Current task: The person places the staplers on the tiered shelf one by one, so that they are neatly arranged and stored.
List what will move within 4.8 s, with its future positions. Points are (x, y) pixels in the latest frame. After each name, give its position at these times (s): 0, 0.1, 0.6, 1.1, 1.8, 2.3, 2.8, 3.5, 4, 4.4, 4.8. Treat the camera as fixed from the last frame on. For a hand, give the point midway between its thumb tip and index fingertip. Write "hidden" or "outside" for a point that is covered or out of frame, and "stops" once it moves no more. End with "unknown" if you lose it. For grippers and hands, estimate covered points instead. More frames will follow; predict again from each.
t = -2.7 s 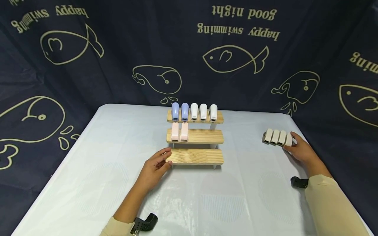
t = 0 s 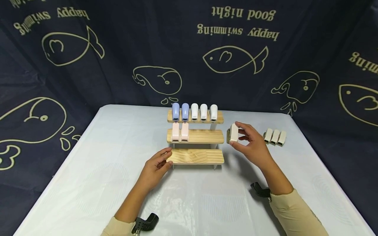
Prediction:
cream mini stapler: (233, 134) (228, 134) (208, 135) (197, 134) (194, 133) stops
right hand: (233, 133) (229, 134) (208, 135) (196, 135) (194, 135) (193, 134) (194, 135) (232, 135) (271, 134) (284, 136) (285, 137)

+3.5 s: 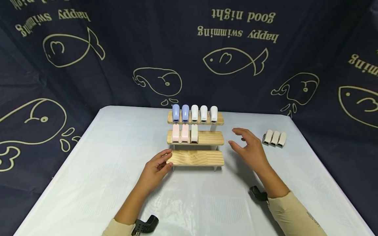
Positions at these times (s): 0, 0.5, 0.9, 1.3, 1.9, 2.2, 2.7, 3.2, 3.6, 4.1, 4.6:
cream mini stapler: (282, 139) (282, 139) (282, 139) (282, 139) (281, 139) (281, 139) (286, 138) (276, 136) (258, 134) (242, 133) (222, 135)
right hand: (232, 137) (271, 135) (284, 137) (285, 138) (284, 138) (284, 138) (288, 137) (277, 134) (259, 134) (243, 135) (222, 136)

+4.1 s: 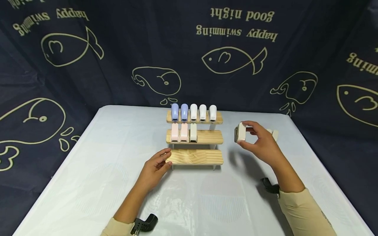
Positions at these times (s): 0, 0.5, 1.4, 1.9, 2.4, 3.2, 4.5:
cream mini stapler: (240, 132) (221, 134) (204, 135) (203, 134) stops
right hand: (241, 134) (221, 135) (203, 137) (202, 136) (202, 135) (212, 137) (275, 135)

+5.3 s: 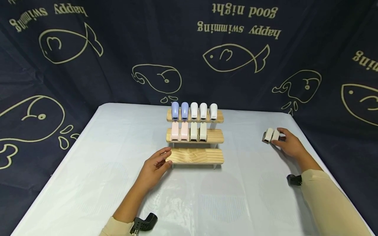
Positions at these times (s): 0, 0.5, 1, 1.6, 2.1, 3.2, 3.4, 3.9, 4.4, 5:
cream mini stapler: (275, 136) (276, 136) (278, 136) (267, 132) (247, 130) (216, 134) (214, 134) (213, 133) stops
right hand: (277, 135) (278, 135) (280, 134) (269, 131) (249, 130) (215, 135) stops

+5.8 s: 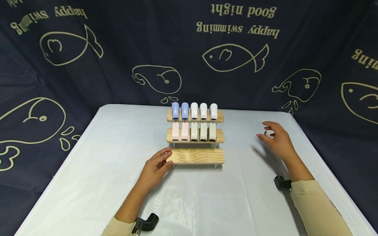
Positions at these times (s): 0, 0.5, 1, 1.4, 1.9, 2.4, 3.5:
cream mini stapler: (269, 134) (269, 134) (268, 134) (268, 133) (265, 130) (252, 129) (224, 132)
right hand: (261, 129) (274, 132) (269, 133) (269, 132) (265, 129) (252, 129) (222, 133)

